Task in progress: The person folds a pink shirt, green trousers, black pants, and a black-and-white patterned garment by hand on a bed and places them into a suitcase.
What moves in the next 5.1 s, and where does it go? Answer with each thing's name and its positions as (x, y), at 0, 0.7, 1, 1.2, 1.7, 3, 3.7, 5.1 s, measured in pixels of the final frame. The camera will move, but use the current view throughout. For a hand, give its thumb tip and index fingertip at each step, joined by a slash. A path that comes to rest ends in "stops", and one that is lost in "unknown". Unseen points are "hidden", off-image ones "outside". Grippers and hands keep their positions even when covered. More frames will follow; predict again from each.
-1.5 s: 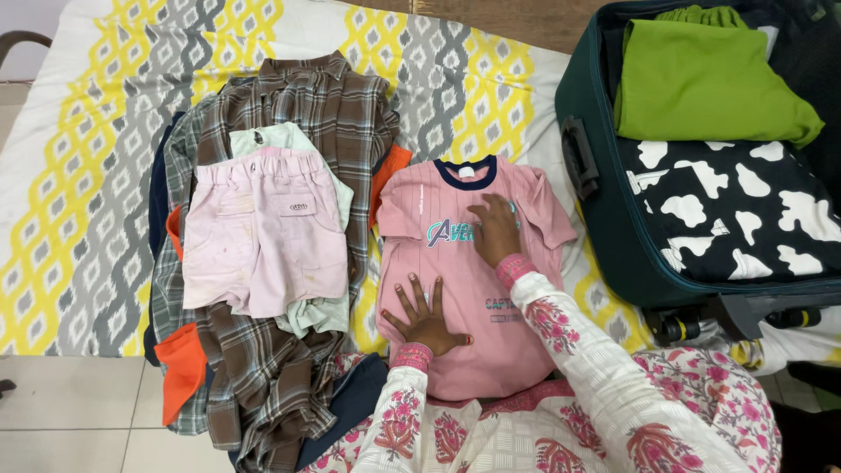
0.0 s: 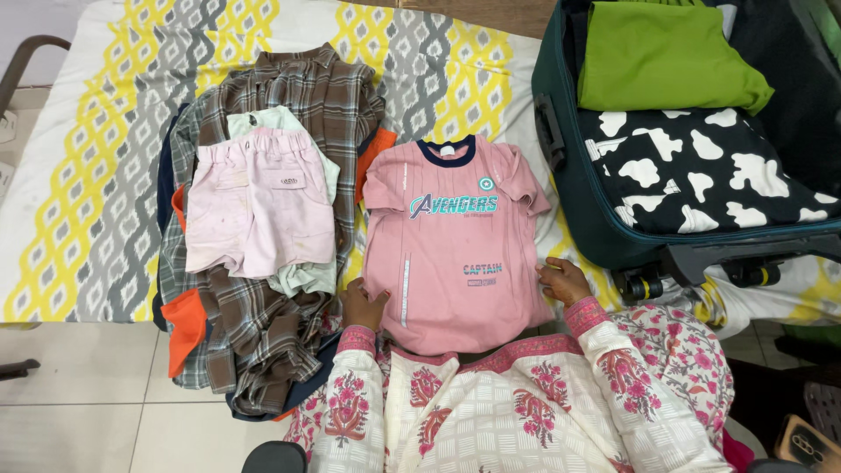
pink Avengers T-shirt: (453, 244) (458, 242) (458, 241) (457, 242) (454, 244) (290, 152) (270, 197) (268, 197)
left hand: (388, 295)/(359, 283) (430, 312)/(420, 308) (439, 303)/(442, 296) (458, 305)/(462, 305) (474, 334)/(463, 289) (239, 219)/(226, 198) (263, 265)/(199, 251) (478, 257)/(461, 235)
right hand: (538, 267)/(546, 262) (497, 292)/(492, 295) (494, 287)/(484, 289) (492, 282)/(475, 285) (498, 260)/(474, 269) (343, 51)/(310, 48) (305, 153)/(314, 152) (493, 246)/(488, 241)

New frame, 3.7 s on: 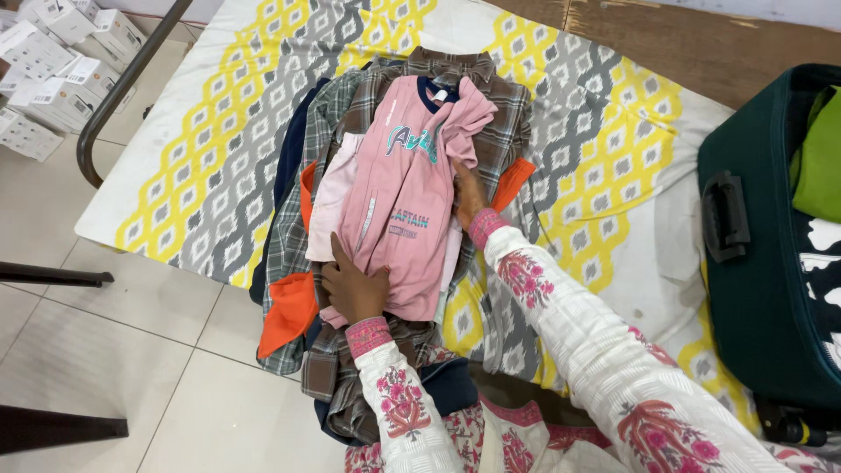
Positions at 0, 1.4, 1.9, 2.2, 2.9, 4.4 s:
green trousers: (823, 160) (823, 160) (823, 160) (823, 160) outside outside
left hand: (388, 267)/(331, 235) (623, 330)/(608, 300) outside/(840, 225) outside/(840, 216) outside outside
right hand: (457, 159)/(457, 156) (657, 330)/(646, 320) outside outside outside outside

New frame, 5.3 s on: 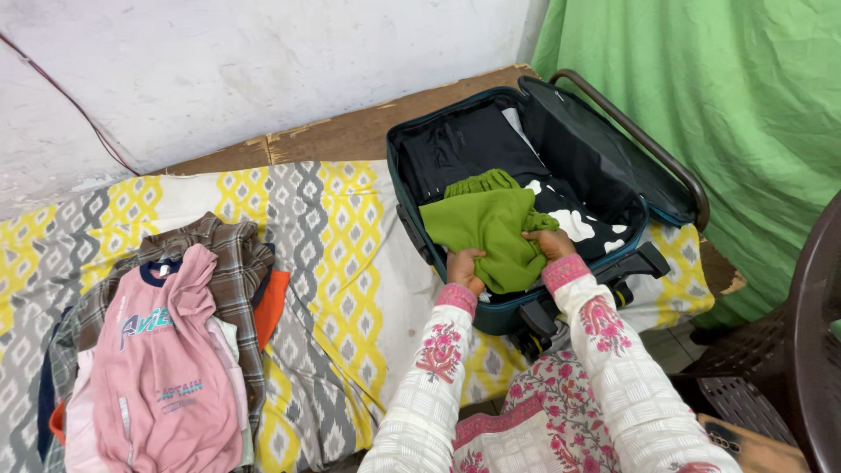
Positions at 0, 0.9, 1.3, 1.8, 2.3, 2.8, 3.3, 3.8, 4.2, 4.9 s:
green trousers: (490, 231) (362, 281) (369, 321) (368, 323) (360, 329) (370, 328) (365, 322) (373, 355) (369, 357) (383, 352)
left hand: (480, 251)/(469, 229) (309, 319)/(305, 297) (325, 371)/(311, 361) (312, 384)/(288, 363) (318, 345)/(300, 324) (343, 323)/(332, 292) (365, 355)/(368, 332) (394, 455)/(403, 427) (377, 446)/(376, 422) (326, 354)/(308, 348)
right hand: (525, 231)/(524, 223) (401, 251)/(383, 251) (409, 322)/(404, 319) (415, 347)/(413, 336) (413, 348)/(422, 322) (416, 346)/(425, 323) (418, 341)/(427, 323) (428, 342)/(427, 330) (435, 334)/(430, 313) (375, 305)/(373, 291)

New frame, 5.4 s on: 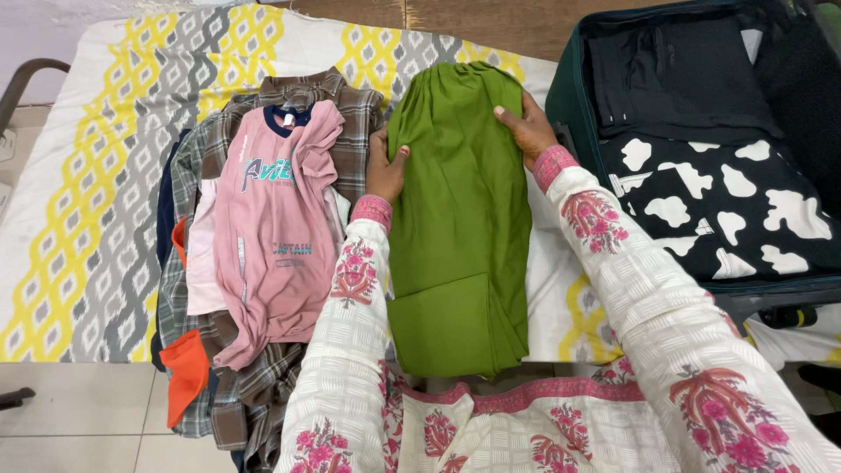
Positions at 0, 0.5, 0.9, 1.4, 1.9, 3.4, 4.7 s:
green trousers: (460, 217) (460, 242) (460, 248) (463, 255) (461, 248) (465, 257) (462, 260)
left hand: (406, 149)/(394, 132) (446, 278)/(430, 243) (441, 306)/(436, 275) (423, 340)/(396, 314) (415, 339)/(398, 333) (467, 370)/(461, 365) (408, 320)/(398, 312)
right hand: (501, 112)/(507, 91) (479, 259)/(482, 227) (494, 278)/(491, 249) (507, 332)/(510, 308) (485, 345)/(495, 320) (516, 326)/(503, 313) (497, 343)/(504, 332)

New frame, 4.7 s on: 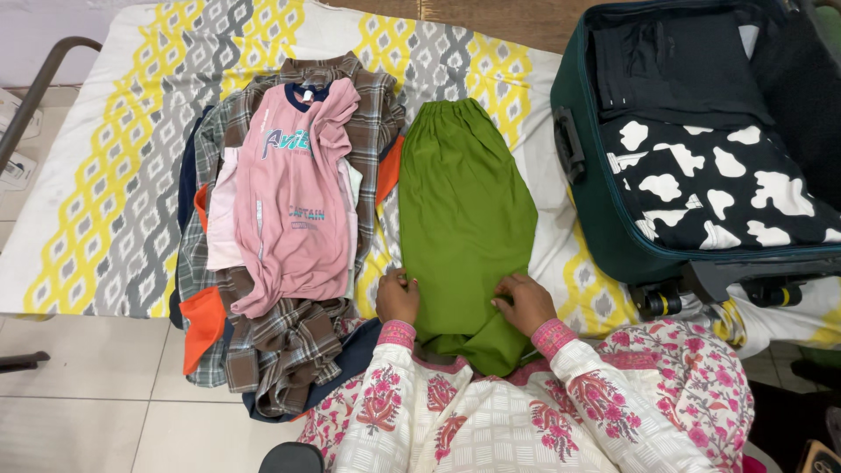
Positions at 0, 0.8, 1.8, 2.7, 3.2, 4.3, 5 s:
green trousers: (465, 226) (468, 219) (475, 217) (491, 211) (489, 211) (489, 213) (487, 219)
left hand: (412, 281)/(403, 274) (463, 288)/(452, 269) (446, 280)/(437, 266) (426, 292)/(413, 291) (427, 286)/(411, 272) (503, 317)/(503, 298) (416, 272)/(402, 277)
right hand: (495, 302)/(501, 293) (443, 254)/(426, 223) (544, 209)/(539, 189) (551, 292)/(559, 244) (570, 276)/(587, 261) (609, 289)/(622, 287) (501, 294)/(499, 264)

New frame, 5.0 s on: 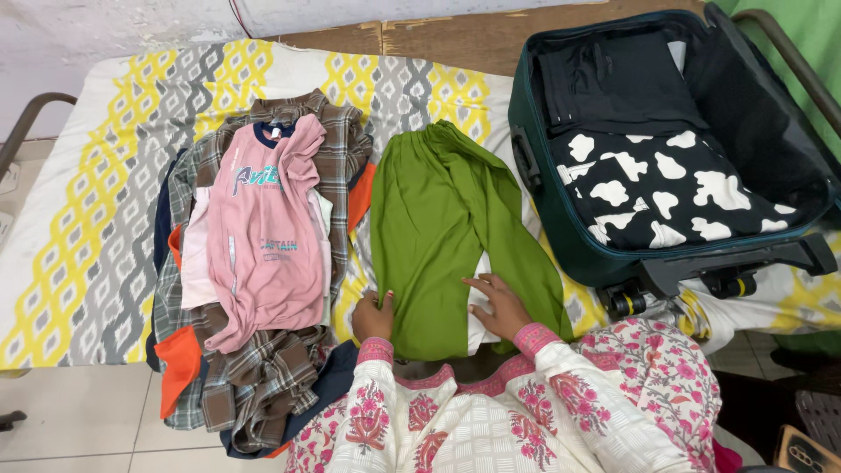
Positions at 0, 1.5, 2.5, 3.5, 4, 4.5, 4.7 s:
green trousers: (453, 236) (442, 234) (441, 238) (441, 241) (441, 244) (437, 245) (435, 240)
left hand: (391, 294)/(378, 300) (421, 337)/(419, 327) (438, 347)/(429, 343) (503, 327)/(489, 323) (495, 318)/(500, 313) (456, 321)/(448, 311) (393, 291)/(377, 279)
right hand: (472, 308)/(467, 279) (540, 300)/(558, 285) (471, 311)/(460, 301) (537, 299)/(562, 269) (530, 283)/(527, 269) (542, 306)/(556, 286) (523, 286)/(535, 258)

